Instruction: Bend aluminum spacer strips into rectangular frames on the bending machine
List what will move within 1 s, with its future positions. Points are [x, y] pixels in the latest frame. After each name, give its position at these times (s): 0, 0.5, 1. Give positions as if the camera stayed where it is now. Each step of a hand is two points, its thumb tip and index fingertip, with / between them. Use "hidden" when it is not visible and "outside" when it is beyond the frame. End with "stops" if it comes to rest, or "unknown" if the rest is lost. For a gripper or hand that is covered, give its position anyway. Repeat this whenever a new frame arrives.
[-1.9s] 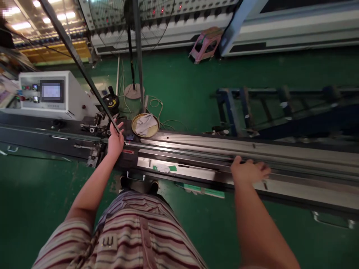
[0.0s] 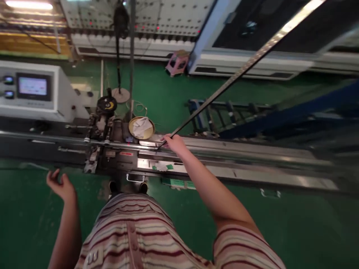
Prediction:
long aluminum spacer strip: [244, 69] [154, 59] [96, 57]
left hand: [68, 174]/[52, 171] [55, 191]/[47, 189] [43, 191]/[41, 187]
right hand: [167, 137]/[163, 139] [118, 139]/[116, 141] [78, 135]/[77, 138]

